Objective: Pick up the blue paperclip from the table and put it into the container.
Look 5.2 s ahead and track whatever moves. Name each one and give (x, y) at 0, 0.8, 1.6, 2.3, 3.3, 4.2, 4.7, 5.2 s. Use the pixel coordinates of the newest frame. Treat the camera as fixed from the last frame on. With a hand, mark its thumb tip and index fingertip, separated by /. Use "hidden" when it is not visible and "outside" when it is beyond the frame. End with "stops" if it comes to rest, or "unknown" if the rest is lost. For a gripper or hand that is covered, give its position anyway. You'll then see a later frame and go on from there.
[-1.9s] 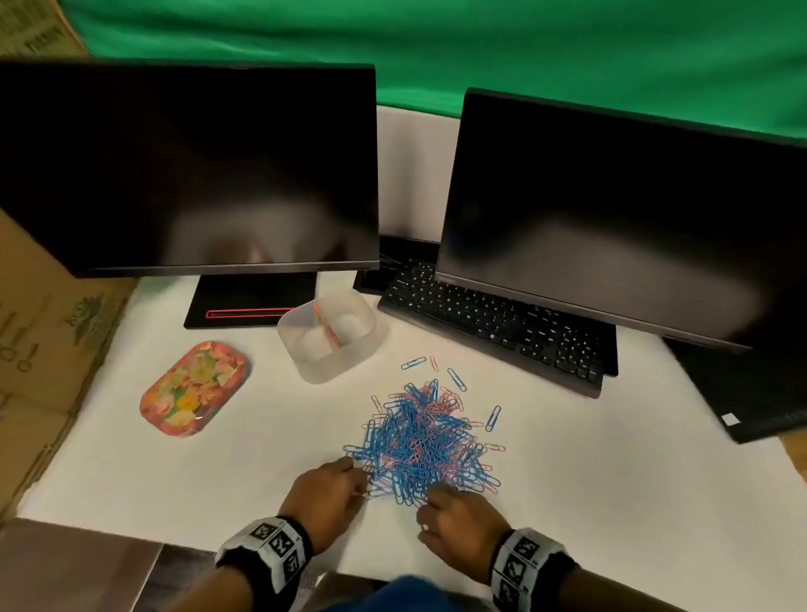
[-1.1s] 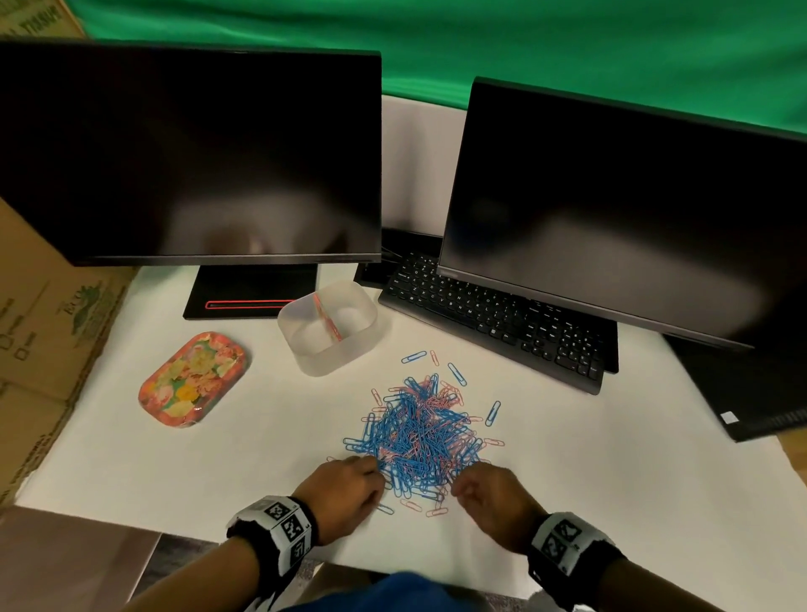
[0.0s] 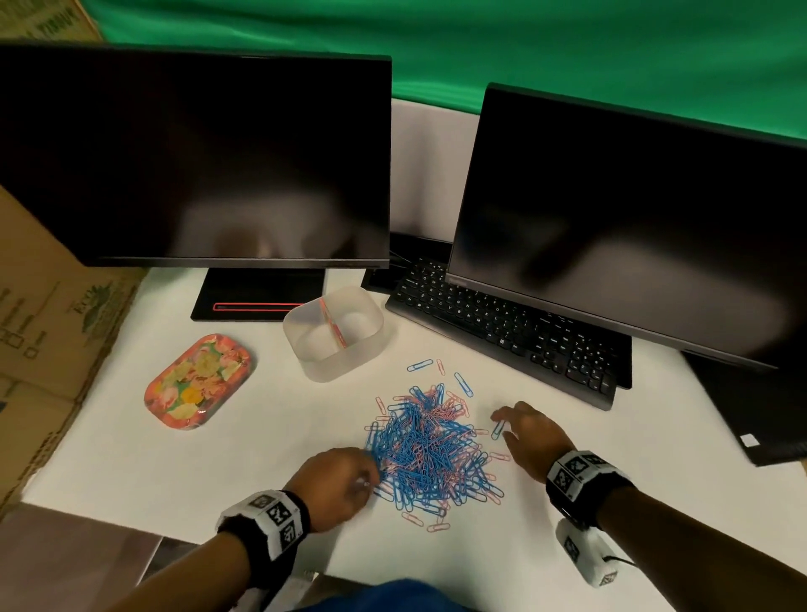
bunch of blue paperclips: hidden hidden hidden hidden hidden hidden (349, 447) (342, 431)
left hand: (366, 488)/(376, 488) (351, 458)/(372, 444) (363, 437)/(363, 441) (353, 413)/(363, 399) (301, 305)/(306, 311) (352, 447)/(349, 448) (330, 442)/(346, 440) (330, 424)/(333, 442)
right hand: (507, 427)/(492, 417) (510, 421)/(497, 419) (466, 385)/(471, 380) (454, 385)/(444, 376) (322, 314)/(316, 314) (425, 487)/(410, 467) (432, 457)/(433, 461) (399, 446)/(391, 441)

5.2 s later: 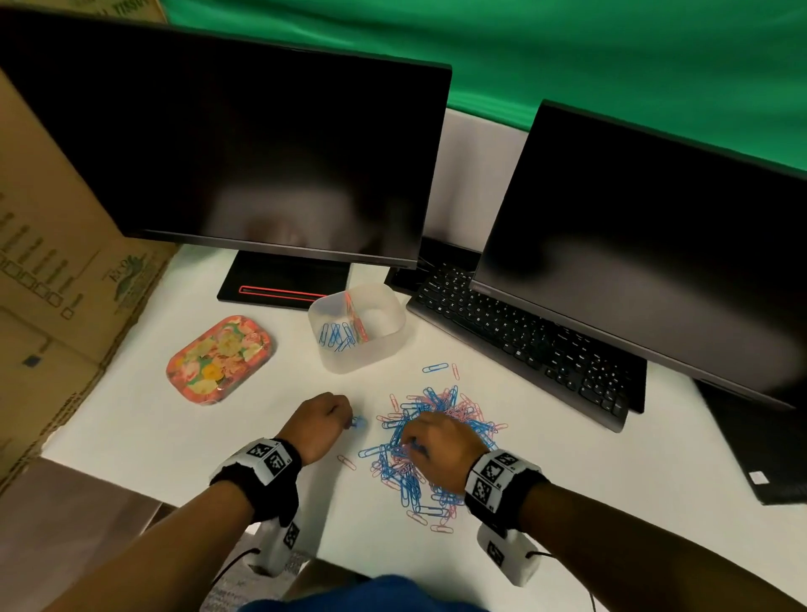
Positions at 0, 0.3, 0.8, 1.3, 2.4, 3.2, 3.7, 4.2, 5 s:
bunch of blue paperclips: (357, 421) (354, 395) (340, 381) (345, 365) hidden hidden hidden hidden hidden
blue paperclip: hidden hidden hidden hidden (347, 380) (368, 375) (378, 380) (375, 392) hidden
left hand: (345, 413)/(347, 432) (339, 388)/(335, 396) (332, 384)/(329, 393) (330, 366)/(335, 381) (313, 361)/(324, 363) (375, 383)/(358, 380) (364, 386)/(359, 377) (359, 398)/(376, 385) (406, 430)/(401, 424)
right hand: (411, 443)/(403, 438) (404, 434)/(397, 427) (397, 456)/(390, 459) (407, 420)/(388, 410) (364, 320)/(348, 314) (419, 405)/(428, 401) (415, 408)/(416, 405) (432, 392)/(425, 388) (433, 425)/(429, 426)

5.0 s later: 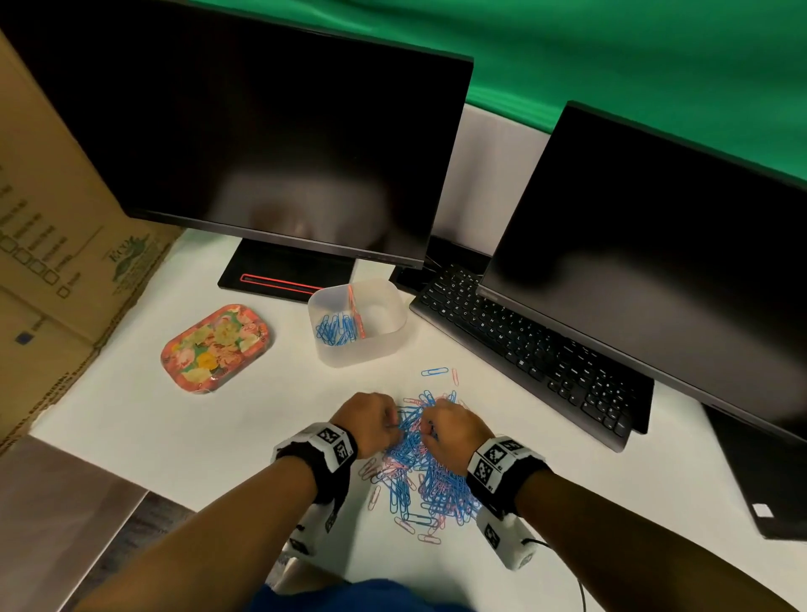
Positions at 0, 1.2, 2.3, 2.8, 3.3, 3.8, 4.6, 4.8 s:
bunch of blue paperclips: hidden (355, 344) (340, 328) hidden hidden hidden hidden hidden
left hand: (400, 435)/(395, 428) (351, 332)/(367, 331) (333, 311)/(345, 315) (401, 451)/(401, 445) (380, 438)/(383, 439) (361, 414)/(379, 413) (350, 388)/(357, 385) (352, 384)/(357, 382)
right hand: (428, 431)/(424, 432) (382, 350)/(373, 341) (392, 336)/(379, 330) (426, 470)/(421, 473) (424, 499)/(423, 500) (417, 478)/(415, 475) (440, 448)/(437, 445) (426, 455)/(431, 464)

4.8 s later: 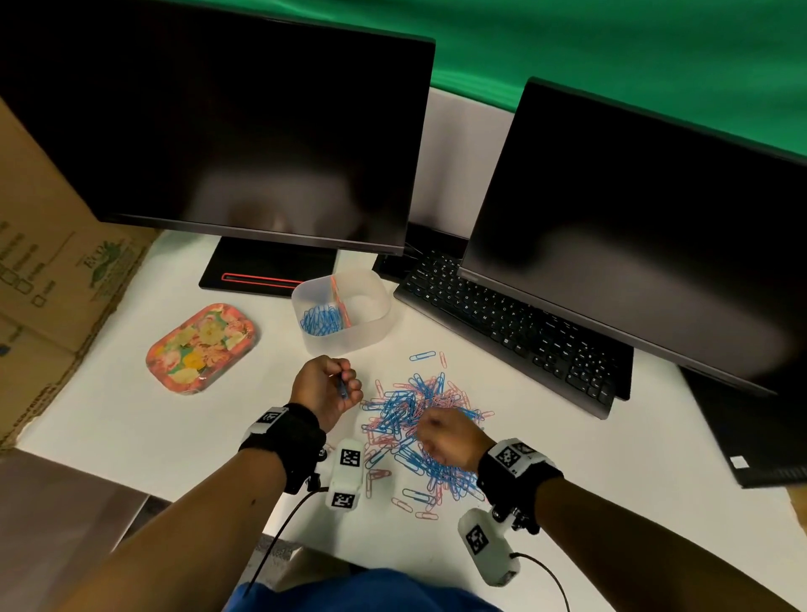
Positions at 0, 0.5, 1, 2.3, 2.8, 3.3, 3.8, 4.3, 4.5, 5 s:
bunch of blue paperclips: (342, 386) hidden hidden (303, 310) hidden hidden hidden hidden hidden hidden
bunch of blue paperclips: hidden hidden (438, 417) (345, 299) hidden hidden hidden hidden hidden hidden
left hand: (340, 372)/(345, 370) (383, 458)/(372, 452) (363, 442)/(366, 443) (307, 296)/(316, 295) (337, 311)/(345, 305) (372, 420)/(377, 421) (355, 424)/(355, 426) (338, 409)/(341, 407) (359, 427)/(362, 422) (343, 423)/(352, 424)
right hand: (418, 435)/(424, 444) (421, 448)/(419, 457) (425, 422)/(422, 430) (340, 287)/(334, 290) (376, 318)/(360, 320) (419, 462)/(410, 460) (413, 452)/(413, 458) (425, 477)/(420, 474) (424, 452)/(417, 457) (412, 483)/(411, 475)

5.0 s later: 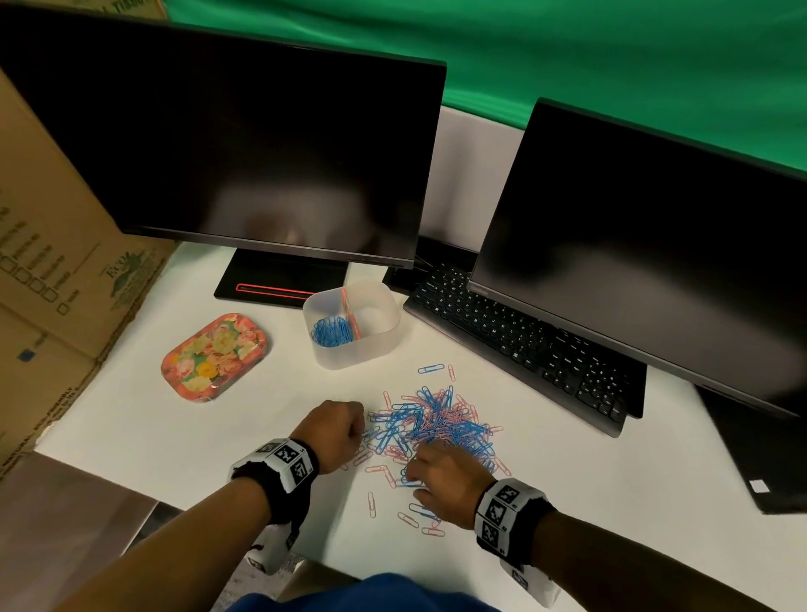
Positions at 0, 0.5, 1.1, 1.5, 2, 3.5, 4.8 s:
tangle of blue paperclips: hidden hidden hidden hidden hidden (412, 354) (451, 366)
left hand: (351, 434)/(359, 436) (352, 420)/(363, 395) (378, 393)/(372, 402) (371, 419)/(376, 416) (369, 405)/(376, 407) (397, 410)/(403, 386) (418, 389)/(421, 387)
right hand: (419, 498)/(417, 489) (427, 454)/(410, 448) (425, 503)/(421, 497) (425, 500)/(410, 495) (414, 454)/(416, 465) (411, 341)/(407, 357) (468, 325)/(475, 355)

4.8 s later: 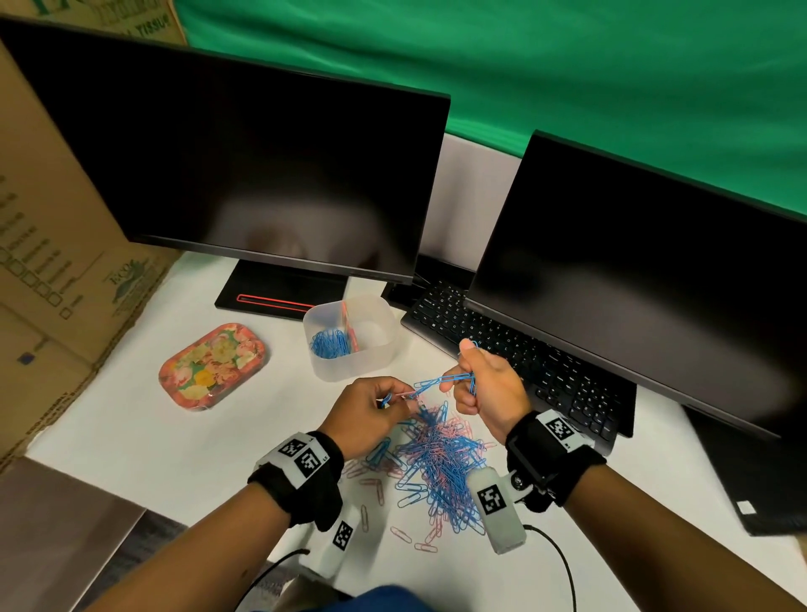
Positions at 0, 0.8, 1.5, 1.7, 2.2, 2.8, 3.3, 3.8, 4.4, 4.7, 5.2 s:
tangle of blue paperclips: (448, 380) (480, 364) (369, 269) (346, 262) (338, 339) hidden hidden hidden hidden hidden hidden
blue paperclip: hidden hidden hidden hidden hidden hidden hidden hidden (380, 430) (360, 367) hidden
left hand: (415, 401)/(418, 400) (375, 398)/(388, 399) (324, 319)/(330, 319) (310, 299)/(319, 314) (299, 308)/(309, 308) (315, 392)/(309, 381) (309, 404)/(302, 408) (307, 414)/(306, 415) (332, 327)/(329, 326) (302, 317)/(308, 320) (326, 377)/(330, 379)
right hand: (465, 340)/(471, 369) (444, 382)/(481, 379) (349, 290)/(371, 282) (328, 284)/(342, 276) (334, 309)/(331, 313) (435, 390)/(429, 388) (446, 423)/(438, 419) (392, 442)/(378, 426) (396, 431)/(393, 437) (374, 375)/(370, 380) (374, 350)/(368, 360)

